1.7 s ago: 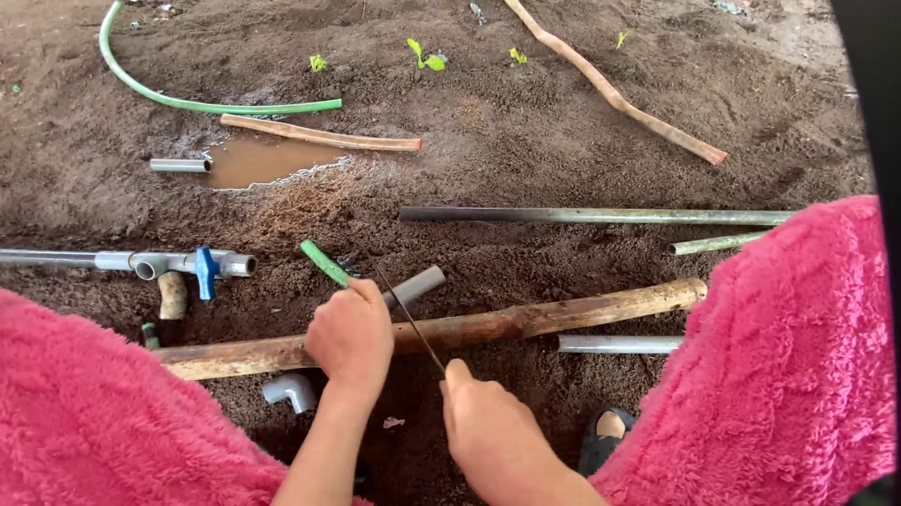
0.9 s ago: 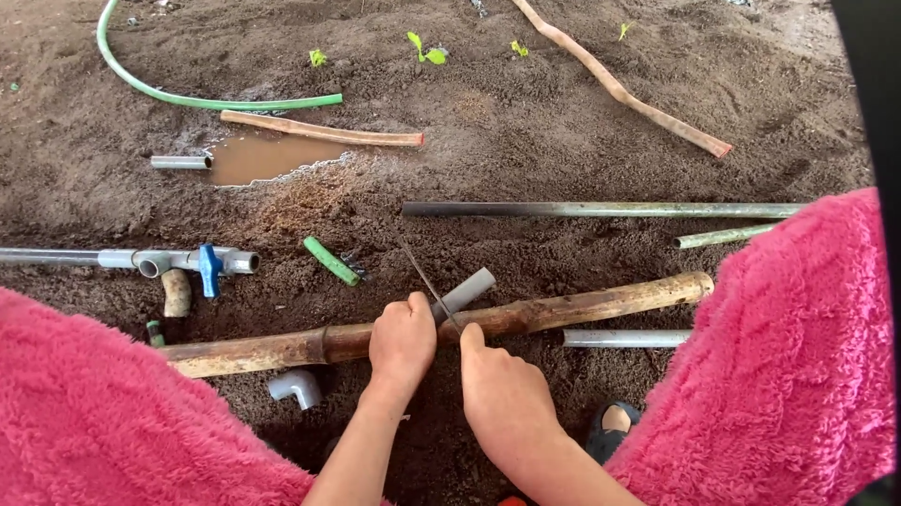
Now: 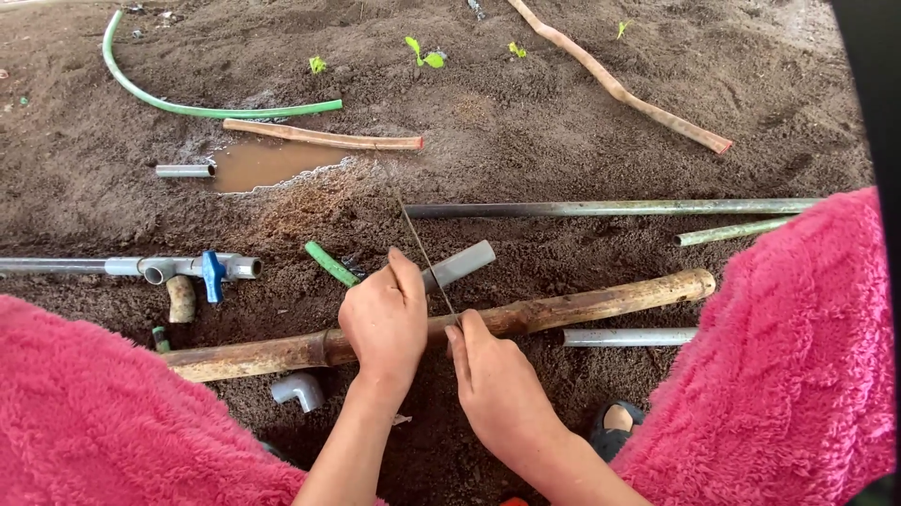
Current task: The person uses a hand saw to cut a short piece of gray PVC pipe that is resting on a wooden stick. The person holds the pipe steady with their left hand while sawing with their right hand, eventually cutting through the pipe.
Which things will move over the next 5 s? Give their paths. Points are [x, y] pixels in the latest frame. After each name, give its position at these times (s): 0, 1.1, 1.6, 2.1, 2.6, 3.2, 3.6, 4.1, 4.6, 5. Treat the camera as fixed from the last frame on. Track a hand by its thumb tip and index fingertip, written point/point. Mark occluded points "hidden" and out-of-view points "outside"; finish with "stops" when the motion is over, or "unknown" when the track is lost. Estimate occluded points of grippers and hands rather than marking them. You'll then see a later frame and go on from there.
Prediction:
short gray PVC pipe: [436, 275] [417, 266] [419, 267] [416, 283] [409, 254] [398, 241] [401, 234] [409, 238] [447, 256] [420, 290]
thin metal hand saw blade: [436, 282] [498, 212] [474, 244] [452, 300] [482, 274] [462, 265] [439, 271] [438, 275] [494, 295] [497, 275]
left hand: [394, 255]/[407, 307] [394, 272]/[426, 292] [373, 257]/[416, 298] [380, 275]/[407, 302] [395, 270]/[409, 278] [363, 251]/[410, 278] [361, 231]/[384, 255] [365, 231]/[385, 257] [394, 229]/[406, 255] [394, 247]/[428, 254]
right hand: [453, 338]/[460, 348] [483, 287]/[468, 311] [475, 310]/[474, 313] [493, 353]/[500, 336] [476, 308]/[465, 319] [464, 318]/[456, 325] [450, 330]/[443, 337] [448, 318]/[453, 294] [500, 255]/[456, 256] [484, 282]/[454, 282]

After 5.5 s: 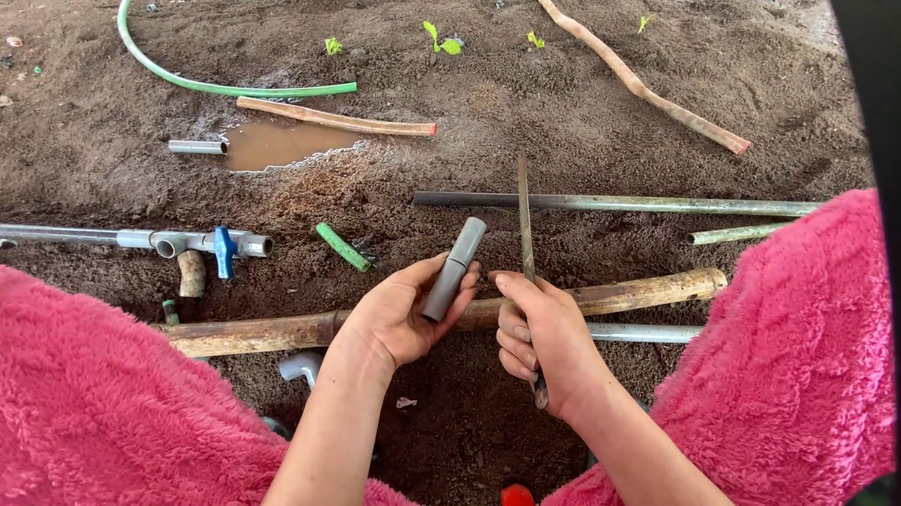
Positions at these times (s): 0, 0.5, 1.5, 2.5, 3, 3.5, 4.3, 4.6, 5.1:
short gray PVC pipe: [455, 268] [492, 293] [408, 259] [462, 300] [431, 284] [470, 313] [419, 253] [418, 250] [423, 243]
thin metal hand saw blade: [529, 270] [560, 265] [439, 296] [466, 290] [455, 322] [467, 290] [468, 244] [468, 239] [450, 259]
left hand: [437, 255]/[465, 262] [480, 266]/[490, 304] [369, 235]/[367, 282] [433, 268]/[425, 310] [397, 264]/[408, 314] [435, 285]/[429, 328] [388, 247]/[417, 284] [377, 242]/[410, 291] [378, 236]/[398, 279]
right hand: [510, 277]/[488, 278] [533, 253]/[514, 272] [464, 353]/[467, 345] [477, 346]/[482, 353] [482, 363]/[471, 364] [476, 342]/[481, 346] [478, 310]/[476, 330] [476, 312]/[466, 327] [470, 323]/[478, 346]

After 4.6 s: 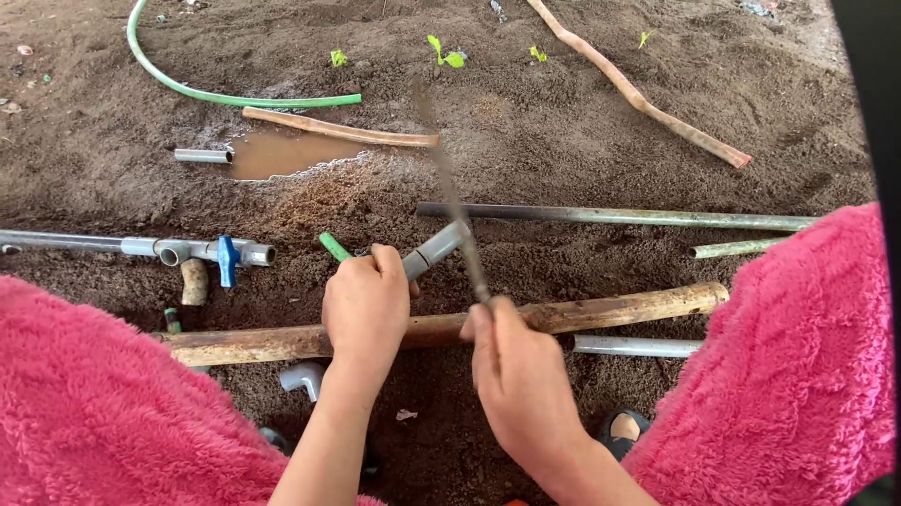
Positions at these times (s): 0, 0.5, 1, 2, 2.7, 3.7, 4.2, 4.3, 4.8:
short gray PVC pipe: [420, 260] [424, 254] [421, 249] [414, 259] [417, 269] [411, 274] [409, 272] [407, 269] [401, 269]
thin metal hand saw blade: [469, 250] [451, 269] [448, 267] [439, 289] [446, 300] [445, 310] stops
left hand: [379, 252]/[411, 301] [379, 246]/[399, 289] [383, 244]/[394, 279] [380, 251]/[390, 284] [388, 248]/[384, 286] [383, 252]/[380, 292] [382, 251]/[378, 285] [381, 248]/[378, 287] [374, 248]/[368, 287]
right hand: [477, 323]/[467, 338] [471, 333]/[478, 356] [468, 333]/[472, 355] [467, 357]/[470, 353] [467, 367]/[465, 367] [464, 373]/[465, 371] [464, 370]/[467, 375] stops

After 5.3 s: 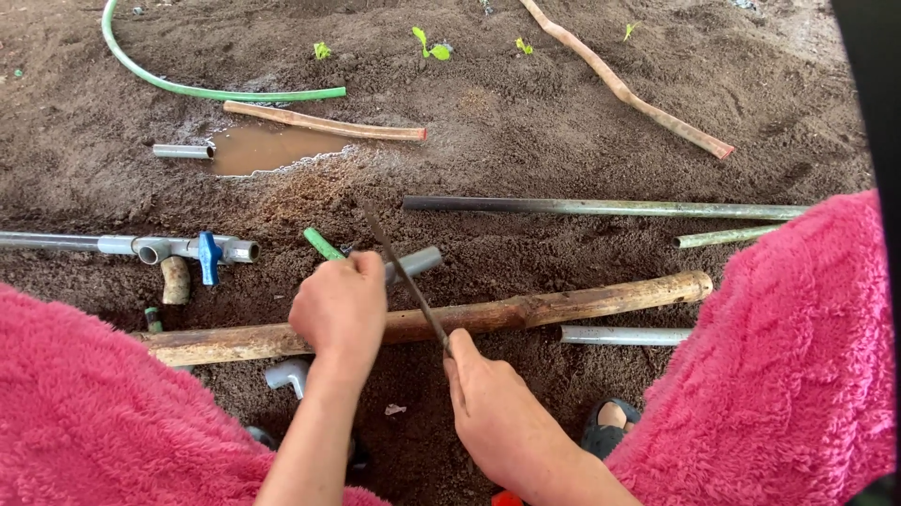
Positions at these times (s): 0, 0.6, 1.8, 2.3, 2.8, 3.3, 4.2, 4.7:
short gray PVC pipe: [391, 270] [432, 288] [463, 307] [468, 306] [465, 307] [431, 287] [433, 295] [459, 313]
thin metal hand saw blade: [424, 305] [448, 315] [459, 299] [463, 294] [460, 297] [455, 322] [454, 332] [454, 303]
left hand: [356, 251]/[367, 304] [392, 276]/[384, 315] [437, 297]/[450, 339] [438, 296]/[453, 341] [432, 298]/[449, 333] [394, 275]/[410, 318] [394, 282]/[411, 318] [419, 299]/[441, 340]
right hand: [449, 368]/[453, 382] [460, 349]/[458, 363] [480, 349]/[480, 348] [482, 345]/[483, 350] [481, 342]/[477, 344] [468, 358]/[472, 379] [467, 360]/[471, 374] [466, 354]/[475, 366]

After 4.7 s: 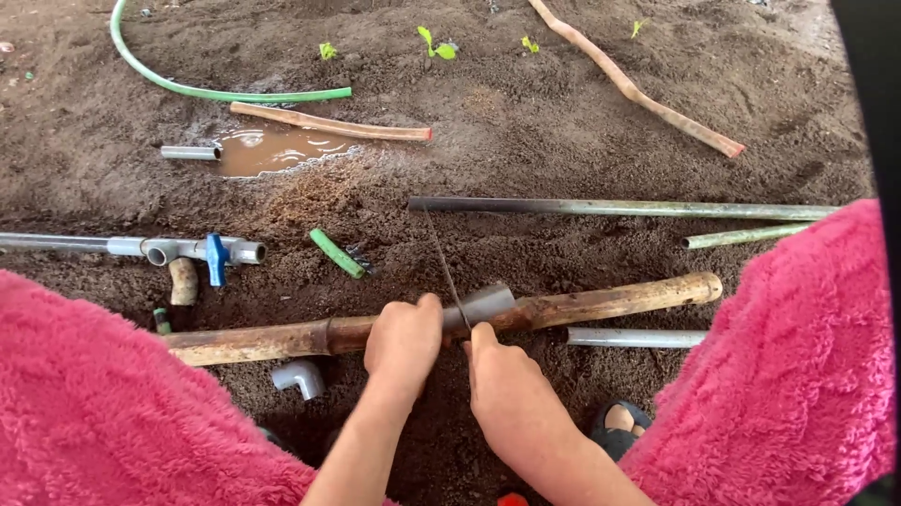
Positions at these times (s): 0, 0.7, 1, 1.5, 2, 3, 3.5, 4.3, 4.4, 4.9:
short gray PVC pipe: [463, 313] [468, 306] [408, 278] [465, 308] [473, 308] [466, 304] [464, 309] [430, 285] [456, 294] [463, 306]
thin metal hand saw blade: [459, 304] [465, 297] [452, 330] [471, 319] [470, 292] [458, 296] [457, 304] [457, 339] [468, 324] [467, 315]
left hand: [424, 299]/[445, 340] [429, 296]/[431, 333] [373, 270]/[395, 309] [434, 297]/[449, 339] [434, 286]/[432, 327] [423, 283]/[438, 330] [419, 287]/[434, 333] [388, 262]/[406, 315] [417, 271]/[424, 328] [424, 285]/[428, 332]
right hand: [471, 354]/[480, 366] [482, 344]/[476, 359] [470, 368]/[477, 379] [474, 345]/[480, 356] [479, 339]/[480, 360] [491, 354]/[485, 345] [484, 362]/[480, 359] [472, 381]/[467, 387] [473, 353]/[475, 368] [485, 361]/[483, 364]

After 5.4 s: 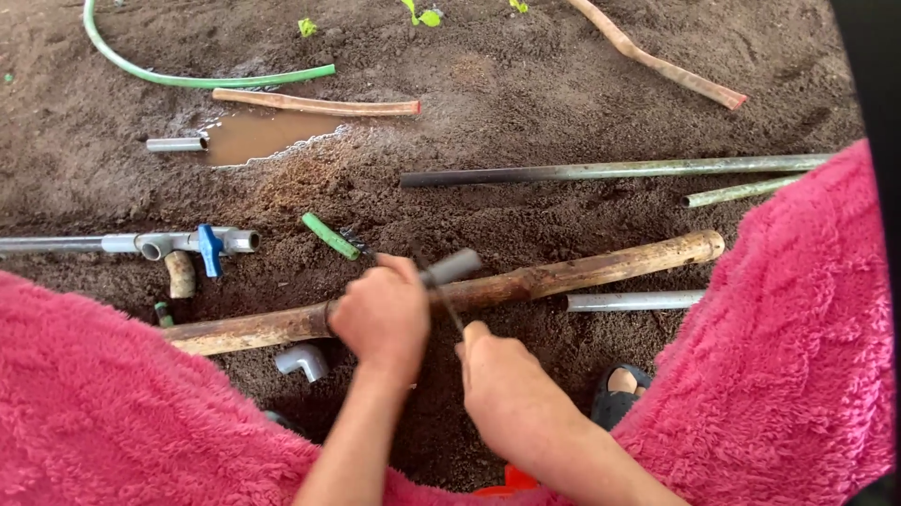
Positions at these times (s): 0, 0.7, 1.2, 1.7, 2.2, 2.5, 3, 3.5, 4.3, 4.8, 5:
short gray PVC pipe: [429, 277] [474, 287] [467, 276] [456, 275] [465, 247] [452, 258] [434, 243] [429, 247] [432, 267] [421, 294] [422, 293]
thin metal hand saw blade: [456, 320] [476, 289] [465, 276] [457, 274] [466, 253] [456, 264] [445, 266] [437, 260] [448, 287] [448, 294] [454, 307]
left hand: [391, 253]/[409, 312] [437, 268]/[438, 315] [428, 249]/[428, 302] [406, 239]/[408, 288] [435, 227]/[462, 274] [419, 250]/[449, 286] [386, 218]/[410, 271] [385, 227]/[390, 272] [420, 263]/[430, 289] [415, 295]/[406, 295] [410, 292]/[405, 291]
right hand: [465, 352]/[471, 370] [493, 335]/[492, 334] [468, 316]/[474, 344] [463, 320]/[469, 336] [480, 295]/[491, 301] [472, 301]/[485, 308] [463, 309]/[476, 315] [460, 322]/[467, 337] [466, 314]/[479, 312] [466, 323]/[475, 316] [475, 347]/[476, 341]

